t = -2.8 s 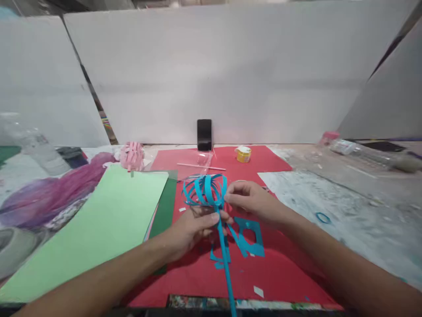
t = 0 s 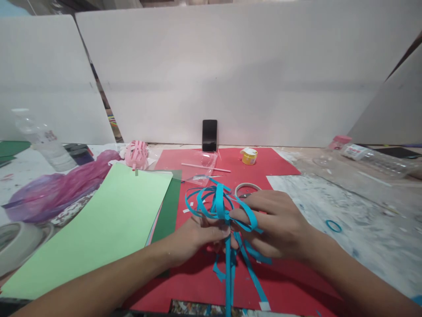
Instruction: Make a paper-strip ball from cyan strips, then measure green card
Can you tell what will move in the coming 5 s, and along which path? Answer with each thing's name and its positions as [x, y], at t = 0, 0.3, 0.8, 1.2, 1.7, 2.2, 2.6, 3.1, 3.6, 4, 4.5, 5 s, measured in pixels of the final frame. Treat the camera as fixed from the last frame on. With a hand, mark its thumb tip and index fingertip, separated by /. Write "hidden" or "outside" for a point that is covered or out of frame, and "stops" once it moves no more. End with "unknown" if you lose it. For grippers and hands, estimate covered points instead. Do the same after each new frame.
cyan paper-strip ball on a stem: [214, 203] [214, 203] [212, 200] [206, 190] [208, 189] [216, 192] [215, 193] [215, 192] [216, 193] stops
left hand: [232, 230]/[232, 246] [231, 231]/[232, 243] [231, 226]/[234, 233] [219, 208]/[224, 212] [218, 209]/[223, 211] [225, 212]/[230, 214] [225, 211]/[230, 213] [227, 210]/[232, 214] [226, 213]/[232, 215] [230, 221]/[235, 227] [229, 220]/[234, 232] [230, 220]/[233, 241]
right hand: [246, 221]/[237, 225] [246, 221]/[237, 224] [235, 216]/[231, 218] [225, 207]/[238, 214] [232, 189]/[239, 200] [235, 184]/[241, 197] [230, 191]/[240, 209] [225, 204]/[233, 217] [237, 189]/[242, 201] [234, 203]/[232, 211] [234, 210]/[230, 218] [231, 211]/[228, 217]

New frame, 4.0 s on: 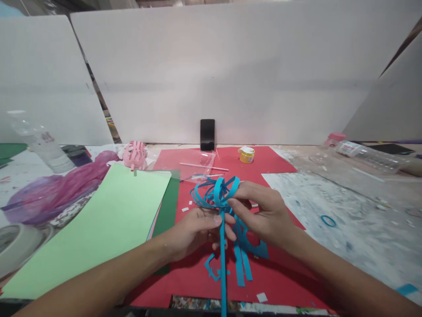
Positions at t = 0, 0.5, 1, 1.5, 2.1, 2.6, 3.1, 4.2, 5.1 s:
cyan paper-strip ball on a stem: [215, 193] [215, 193] [215, 194] [211, 188] [209, 186] [226, 187] [222, 189] [216, 185] [215, 188]
left hand: [226, 217]/[232, 224] [226, 217]/[231, 228] [227, 217]/[230, 237] [220, 207]/[226, 210] [209, 199]/[218, 202] [217, 203]/[224, 207] [229, 211]/[237, 216] [217, 201]/[226, 203] [218, 202]/[223, 202]
right hand: [231, 200]/[229, 208] [231, 207]/[227, 215] [228, 209]/[225, 214] [232, 199]/[236, 203] [234, 195]/[240, 196] [254, 165]/[261, 174] [233, 179]/[243, 190] [231, 191]/[232, 191] [246, 184]/[249, 204]

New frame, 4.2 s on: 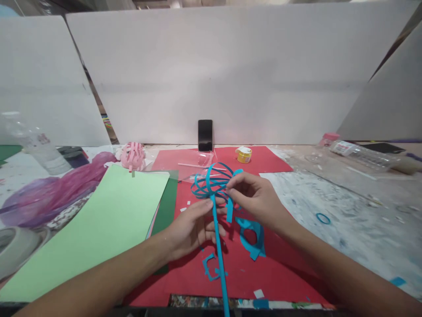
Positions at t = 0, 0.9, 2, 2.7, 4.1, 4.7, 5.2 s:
cyan paper-strip ball on a stem: [213, 185] [212, 188] [211, 191] [209, 192] [232, 202] [230, 199] [204, 170]
left hand: [215, 201]/[224, 202] [215, 201]/[220, 202] [219, 211]/[229, 216] [222, 214]/[227, 222] [205, 213]/[214, 221] [202, 204]/[208, 215] [182, 148]/[169, 148]
right hand: [228, 190]/[228, 191] [242, 183]/[246, 203] [233, 193]/[237, 200] [226, 201]/[223, 206] [250, 178]/[250, 184] [256, 169]/[248, 178] [231, 187]/[222, 176]

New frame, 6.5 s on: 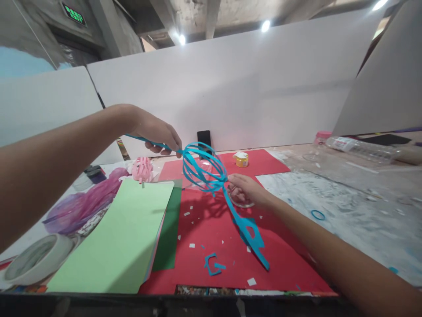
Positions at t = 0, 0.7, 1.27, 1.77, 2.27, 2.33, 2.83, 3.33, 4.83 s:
cyan paper-strip ball on a stem: [204, 168] [210, 196] [208, 200] [206, 198] [198, 169] [195, 158] [216, 151] [208, 170] [208, 200]
left hand: [179, 154]/[172, 155] [210, 190]/[212, 199] [208, 200]/[202, 208] [202, 193]/[197, 201] [189, 158]/[181, 163] [188, 143]/[176, 149] [197, 136]/[189, 142] [196, 152]/[184, 152] [189, 182]/[192, 179]
right hand: [228, 174]/[232, 184] [217, 193]/[222, 202] [217, 198]/[225, 207] [222, 192]/[223, 194] [270, 148]/[263, 160] [260, 154]/[259, 165] [225, 180]/[230, 186] [230, 213]/[217, 211] [219, 181]/[219, 198]

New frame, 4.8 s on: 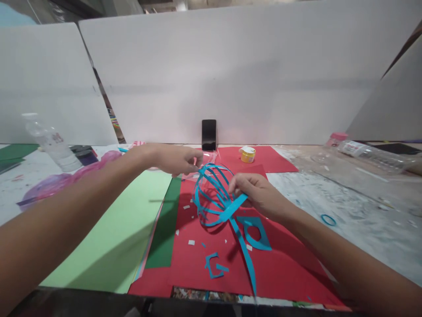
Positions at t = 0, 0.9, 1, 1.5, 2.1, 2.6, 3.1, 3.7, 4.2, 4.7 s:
cyan paper-strip ball on a stem: [216, 195] [220, 193] [223, 195] [221, 201] [221, 202] [221, 202] [225, 203] stops
left hand: [195, 172]/[196, 170] [195, 174]/[198, 171] [199, 174]/[201, 171] [202, 178]/[207, 176] [200, 180]/[207, 181] [202, 182]/[208, 183] [204, 186]/[216, 187] [207, 188]/[218, 189] [209, 190]/[220, 190] [210, 190]/[220, 191]
right hand: [234, 175]/[229, 194] [237, 184]/[241, 195] [237, 186]/[239, 192] [226, 192]/[239, 206] [222, 193]/[237, 207] [228, 189]/[231, 200] [225, 190]/[228, 199] [226, 190]/[225, 199] [227, 190]/[226, 199] [226, 191]/[222, 197]

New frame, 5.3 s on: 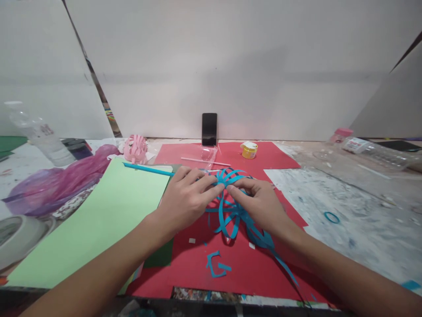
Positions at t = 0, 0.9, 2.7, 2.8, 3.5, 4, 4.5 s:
cyan paper-strip ball on a stem: [231, 203] [223, 201] [225, 223] [224, 223] [223, 224] [215, 199] [210, 189]
left hand: [212, 188]/[221, 187] [202, 180]/[214, 181] [193, 180]/[205, 181] [192, 180]/[205, 181] [191, 181]/[206, 182] [185, 171]/[200, 170] [184, 168]/[197, 165]
right hand: [227, 186]/[226, 194] [230, 184]/[240, 206] unknown

